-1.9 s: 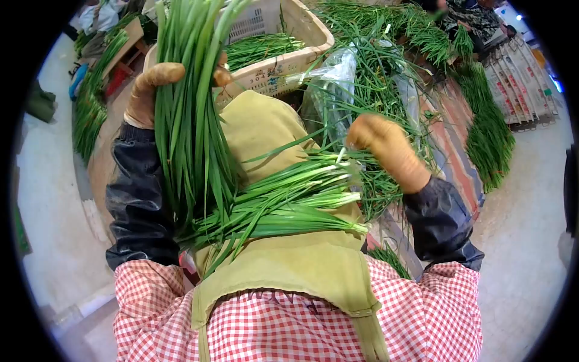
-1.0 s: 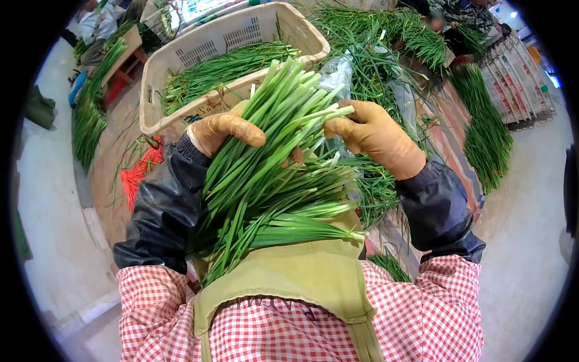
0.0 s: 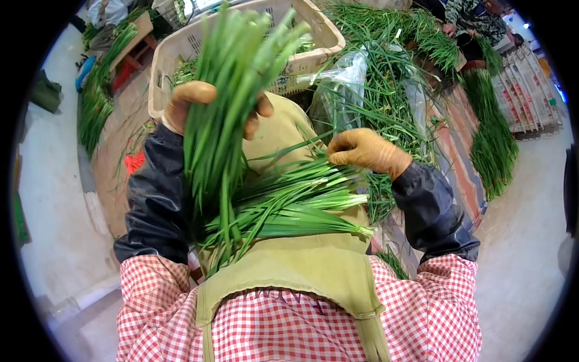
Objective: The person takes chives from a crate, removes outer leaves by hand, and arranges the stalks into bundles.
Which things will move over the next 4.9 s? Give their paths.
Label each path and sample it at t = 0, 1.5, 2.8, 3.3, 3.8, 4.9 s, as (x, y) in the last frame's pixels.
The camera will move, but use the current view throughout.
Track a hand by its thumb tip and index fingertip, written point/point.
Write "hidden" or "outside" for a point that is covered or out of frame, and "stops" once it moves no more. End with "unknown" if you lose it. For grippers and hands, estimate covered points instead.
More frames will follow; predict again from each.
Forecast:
bunch of green chives: (224, 113) (249, 122) (235, 115) (221, 114) (225, 118) (209, 115)
left hand: (207, 88)/(268, 77) (225, 110)/(276, 90) (221, 97)/(266, 67) (204, 92)/(261, 70) (202, 112)/(268, 92) (181, 94)/(248, 74)
right hand: (330, 147)/(330, 141) (346, 98)/(341, 89) (325, 61)/(318, 71) (385, 125)/(384, 120) (361, 120)/(360, 115) (327, 155)/(323, 136)

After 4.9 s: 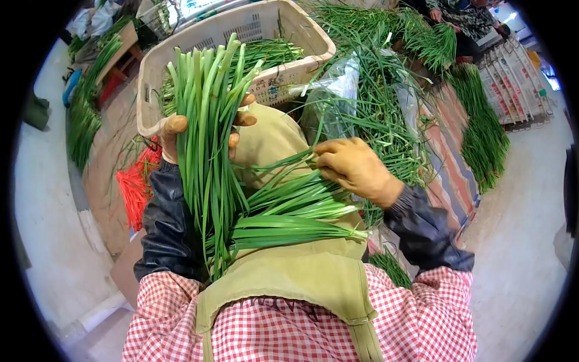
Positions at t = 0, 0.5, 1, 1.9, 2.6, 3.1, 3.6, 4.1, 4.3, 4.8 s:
bunch of green chives: (206, 140) (195, 143) (197, 141) (217, 137) (213, 143) (218, 145) (212, 147) (221, 147) (244, 150) (256, 150)
left hand: (175, 120)/(243, 92) (166, 122)/(224, 101) (168, 122)/(227, 102) (186, 113)/(249, 89) (181, 112)/(248, 97) (181, 121)/(244, 100) (175, 119)/(238, 99) (191, 122)/(257, 106) (220, 131)/(266, 99) (233, 122)/(273, 98)
right hand: (326, 170)/(321, 151) (360, 93)/(362, 91) (382, 123)/(381, 131) (327, 125)/(319, 92) (337, 175)/(334, 166) (325, 149)/(325, 142) (405, 122)/(407, 118) (340, 134)/(337, 135) (312, 106)/(312, 113) (319, 91)/(323, 86)

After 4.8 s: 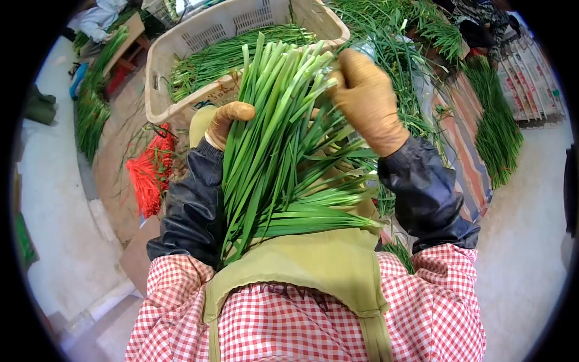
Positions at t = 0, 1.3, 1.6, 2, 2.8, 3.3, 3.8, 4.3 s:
bunch of green chives: (269, 136) (249, 141) (216, 141) (210, 138) (261, 145) (270, 152) (258, 147) (253, 150)
left hand: (245, 107)/(286, 83) (213, 126)/(277, 89) (175, 114)/(245, 81) (169, 117)/(243, 83) (235, 118)/(297, 106) (238, 126)/(287, 97) (225, 116)/(295, 105) (221, 123)/(288, 105)
right hand: (335, 76)/(339, 71) (332, 89)/(328, 98) (352, 184)/(351, 176) (386, 150)/(391, 145) (362, 145)/(358, 120) (341, 130)/(331, 127) (370, 189)/(372, 180) (365, 165)/(354, 160)

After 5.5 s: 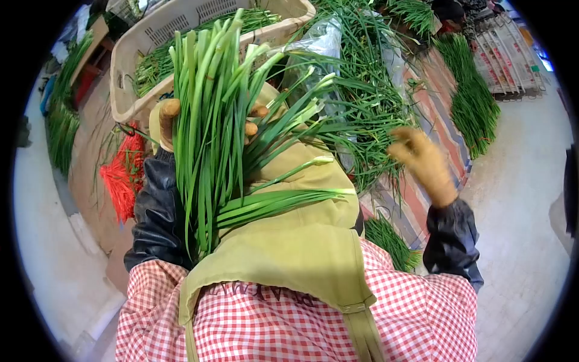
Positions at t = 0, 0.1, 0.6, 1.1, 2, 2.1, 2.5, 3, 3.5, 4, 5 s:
bunch of green chives: (211, 131) (211, 126) (231, 140) (215, 109) (221, 132) (221, 131) (226, 136) (196, 125) (210, 110) (226, 120) (241, 139)
small sprig of chives: (280, 203) (280, 203) (280, 203) (280, 203) (280, 203) (280, 203) (269, 185) hidden hidden hidden hidden
left hand: (169, 98)/(246, 83) (169, 97)/(246, 83) (196, 110)/(258, 94) (189, 98)/(243, 88) (188, 100)/(248, 88) (186, 99)/(249, 87) (188, 98)/(254, 86) (156, 103)/(226, 98) (162, 90)/(212, 77) (207, 97)/(238, 97) (238, 98)/(268, 110)
right hand: (394, 149)/(399, 137) (354, 190)/(350, 178) (292, 118)/(289, 126) (288, 55)/(269, 50) (363, 162)/(368, 165) (425, 144)/(424, 150) (332, 149)/(320, 151) (244, 54)/(240, 54) (223, 23)/(201, 20) (245, 44)/(254, 14) (239, 58)/(230, 53)

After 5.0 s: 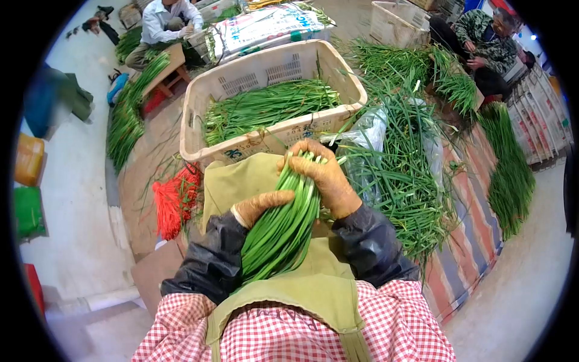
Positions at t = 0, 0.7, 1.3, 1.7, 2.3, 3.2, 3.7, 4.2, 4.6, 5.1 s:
bunch of green chives: (285, 222) outside (287, 112) (287, 120) (275, 127) (293, 134) (275, 123) (279, 137) stops
left hand: (288, 192)/(310, 200) (223, 125)/(260, 130) (282, 141)/(308, 144) (302, 157)/(311, 155) (300, 164)/(309, 161) (299, 164)/(305, 163) (294, 163)/(300, 162) (292, 161)/(309, 159) (293, 162)/(306, 161) (289, 162)/(302, 159)

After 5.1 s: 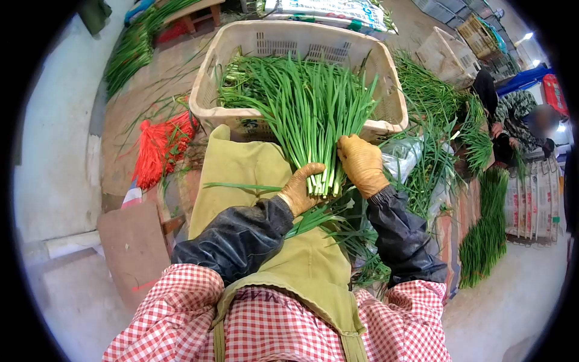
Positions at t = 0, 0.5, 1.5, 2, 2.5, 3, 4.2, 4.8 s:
left hand: (321, 166)/(332, 165) (318, 165)/(331, 165) (319, 155)/(328, 160) (335, 161)/(338, 158) (316, 160)/(332, 162) (316, 161)/(331, 164) (320, 166)/(333, 168) (322, 161)/(333, 164)
right hand: (339, 149)/(343, 145) (441, 121)/(444, 115) (353, 145)/(337, 145) (348, 136)/(336, 134) (346, 143)/(326, 155) (331, 82)/(335, 77) (482, 72)/(485, 68) (329, 172)/(332, 174)

